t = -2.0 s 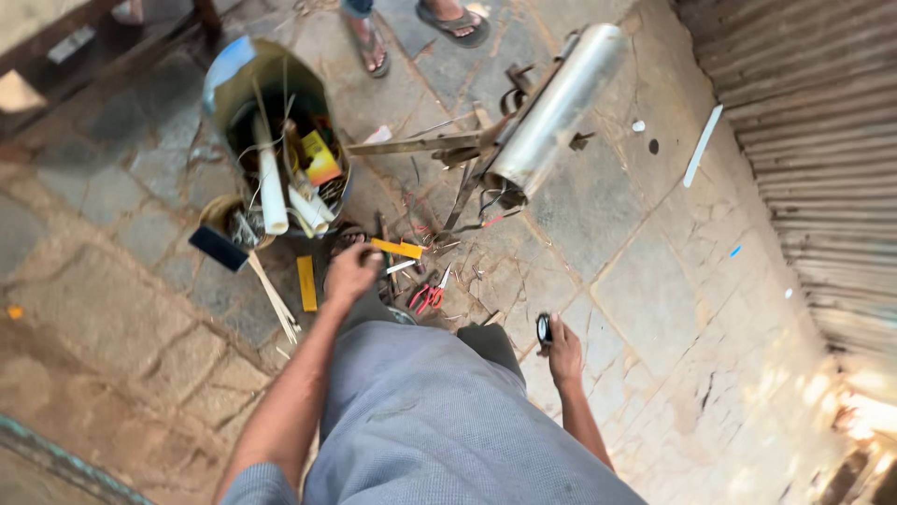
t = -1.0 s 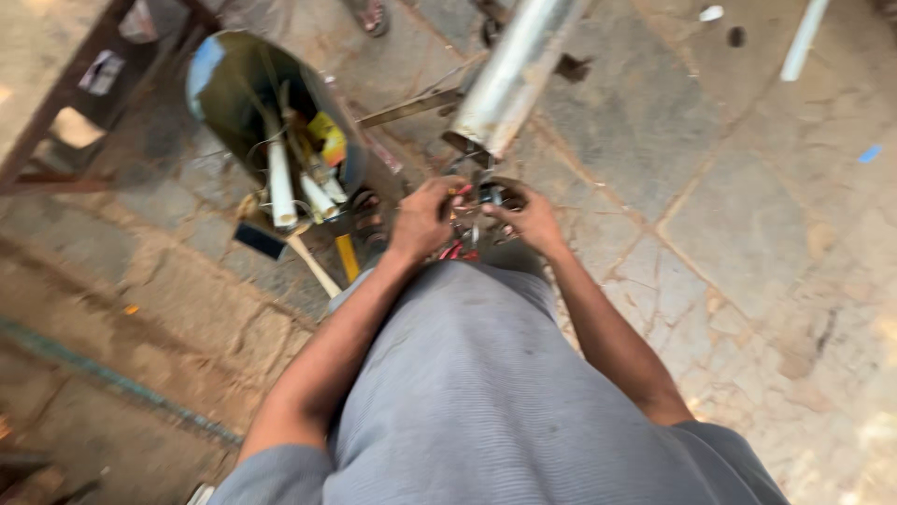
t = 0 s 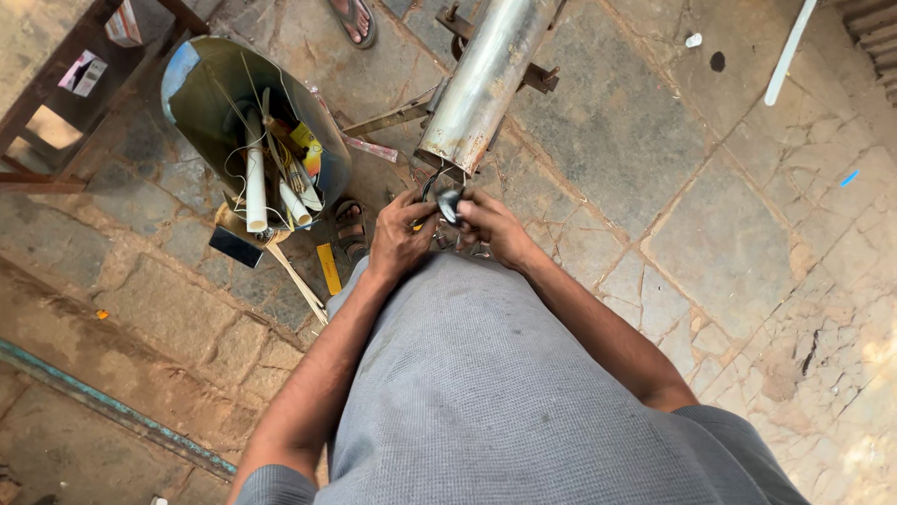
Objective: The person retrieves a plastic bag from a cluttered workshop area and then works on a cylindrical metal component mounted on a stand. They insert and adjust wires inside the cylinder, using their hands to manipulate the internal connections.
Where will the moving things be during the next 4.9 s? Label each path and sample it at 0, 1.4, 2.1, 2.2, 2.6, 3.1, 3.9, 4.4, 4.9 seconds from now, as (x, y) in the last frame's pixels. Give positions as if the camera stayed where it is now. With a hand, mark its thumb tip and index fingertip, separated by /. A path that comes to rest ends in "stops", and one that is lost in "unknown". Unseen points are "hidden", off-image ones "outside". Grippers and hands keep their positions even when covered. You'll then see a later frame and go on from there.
black electrical tape roll: (448, 206) (444, 190) (466, 208) (464, 203) (475, 218) (450, 189) (465, 199) (475, 205) (471, 197)
thin electrical wires: (430, 184) (441, 171) (444, 182) (442, 183) (442, 185) (439, 179) (439, 164) (442, 169) (446, 174)
left hand: (436, 216)/(438, 202) (444, 216)/(439, 209) (451, 221)/(453, 211) (450, 220)/(454, 208) (453, 223)/(456, 211) (454, 218)/(455, 214) (449, 208)/(444, 204) (458, 211)/(456, 202) (457, 219)/(457, 216)
right hand: (459, 211)/(452, 201) (455, 178)/(447, 176) (461, 183)/(452, 181) (463, 206)/(454, 188) (477, 223)/(467, 197) (467, 192)/(465, 181) (449, 178)/(440, 176) (475, 206)/(464, 187) (474, 186)/(466, 183)

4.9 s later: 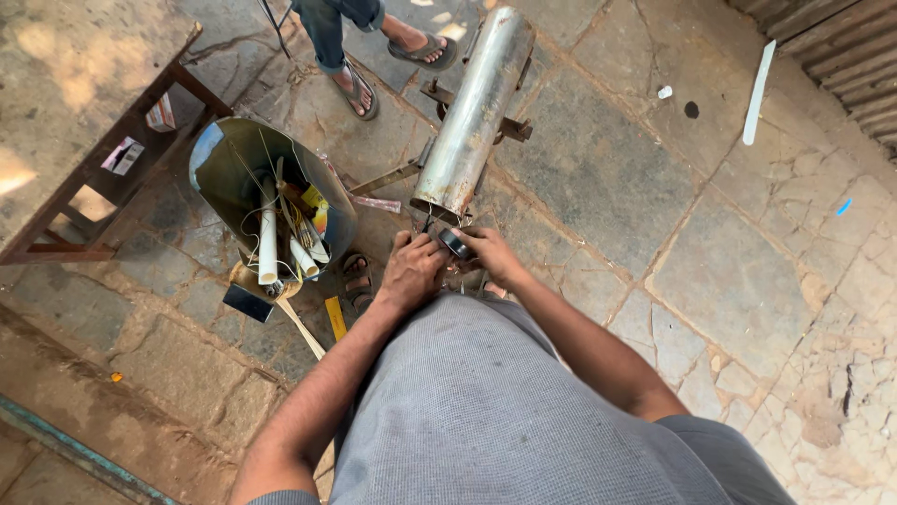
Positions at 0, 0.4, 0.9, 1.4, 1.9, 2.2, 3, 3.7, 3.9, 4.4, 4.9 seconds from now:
black electrical tape roll: (454, 244) (456, 250) (463, 248) (465, 246) (461, 250) (446, 241) (467, 250) (458, 247) (470, 250) (452, 235) (439, 230)
left hand: (440, 265)/(440, 262) (417, 229)/(413, 224) (419, 215)/(429, 222) (417, 223)/(416, 233) (450, 263)/(448, 249) (455, 260)/(451, 253) (448, 256)/(446, 252) (449, 256)/(447, 249) stops
right hand: (455, 233)/(450, 232) (456, 230)/(445, 236) (462, 229)/(452, 236) (462, 228)/(451, 235) (468, 236)/(457, 236) (457, 246)/(459, 233) (466, 257)/(456, 234) (459, 252)/(450, 232) (469, 246)/(460, 232) (447, 249)/(440, 227) (450, 232)/(452, 236)

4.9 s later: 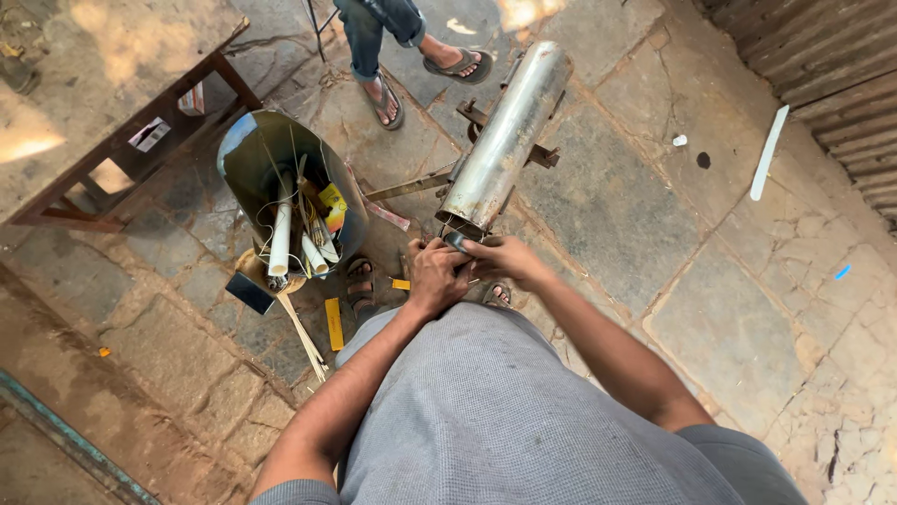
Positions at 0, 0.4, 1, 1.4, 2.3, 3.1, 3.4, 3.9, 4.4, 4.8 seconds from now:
black electrical tape roll: (457, 243) (478, 258) (475, 259) (483, 261) (464, 256) (471, 253) (477, 252) (459, 261) stops
left hand: (470, 263)/(468, 260) (468, 258)/(465, 255) (467, 259)/(465, 255) (465, 261)/(462, 255) (461, 256)/(459, 251) (460, 254)/(459, 248) (462, 253)/(462, 248) (456, 255)/(456, 258) (455, 256)/(451, 245) (457, 256)/(458, 249)
right hand: (469, 246)/(468, 251) (474, 266)/(465, 248) (462, 236)/(459, 236) (478, 251)/(468, 249) (464, 247)/(454, 238) (477, 247)/(468, 239) (494, 251)/(484, 244) (449, 230)/(448, 244) (460, 233)/(455, 243) (468, 252)/(457, 256)

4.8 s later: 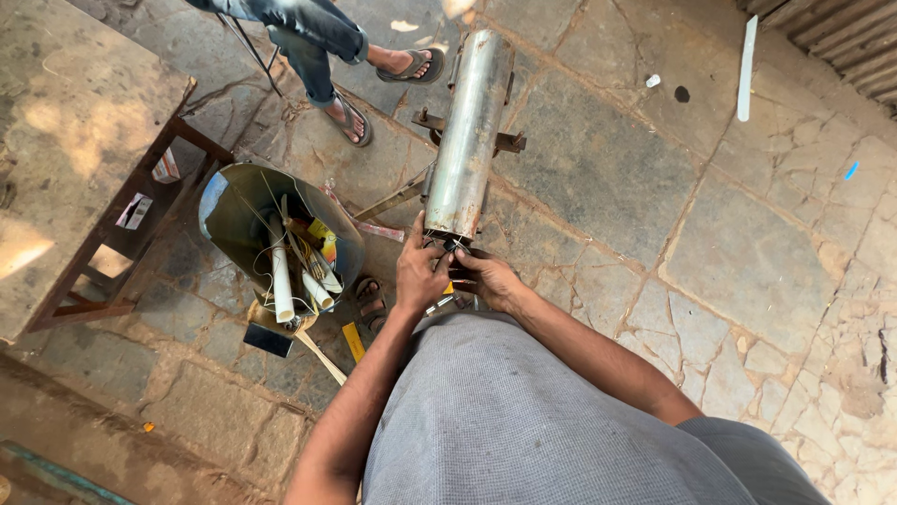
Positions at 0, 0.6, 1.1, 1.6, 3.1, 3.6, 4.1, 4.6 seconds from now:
black electrical tape roll: (461, 258) (474, 255) (472, 253) (449, 247) (478, 248) (449, 240) (460, 254) (464, 243)
thin electrical wires: (442, 245) (457, 252) (456, 250) (452, 263) (460, 250) (453, 258) stops
right hand: (462, 251)/(453, 256) (480, 253)/(482, 251) (488, 255)/(489, 247) (468, 249)/(469, 255) (482, 230)/(470, 239) (463, 243)/(467, 240) (454, 237)/(450, 242) (487, 247)/(483, 244)

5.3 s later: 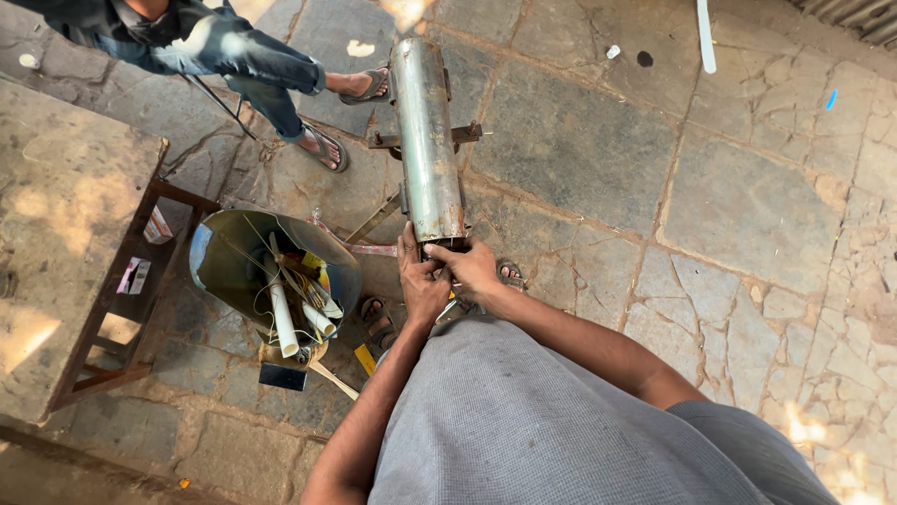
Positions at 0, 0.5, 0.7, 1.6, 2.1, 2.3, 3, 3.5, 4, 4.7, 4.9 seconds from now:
black electrical tape roll: (446, 254) (455, 252) (457, 256) (442, 245) (455, 249) (462, 243) (462, 244) (459, 247) (459, 245) (452, 245) (448, 244)
right hand: (434, 250)/(447, 249) (463, 243)/(454, 247) (457, 247)/(450, 244) (463, 243)/(466, 236) (447, 245)/(444, 249) (456, 242)/(453, 247) (442, 247)/(444, 246) (473, 241)/(461, 247) (482, 240)/(482, 240) (439, 242)/(442, 243) (458, 233)/(444, 242)

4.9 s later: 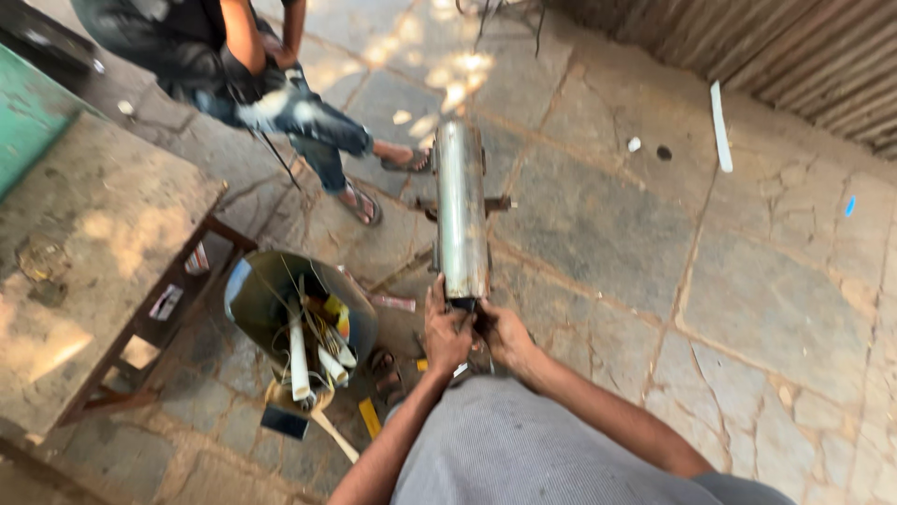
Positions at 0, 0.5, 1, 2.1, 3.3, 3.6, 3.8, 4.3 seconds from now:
black electrical tape roll: (469, 306) (463, 300) (468, 300) (481, 308) (567, 294) (599, 289) (604, 323) (539, 309)
right hand: (479, 297)/(466, 303) (479, 293)/(468, 293) (479, 301)/(478, 302) (474, 310)/(486, 305) (467, 326)/(475, 336) (593, 266)/(585, 267) (595, 299)/(588, 300) (523, 317)/(535, 287)

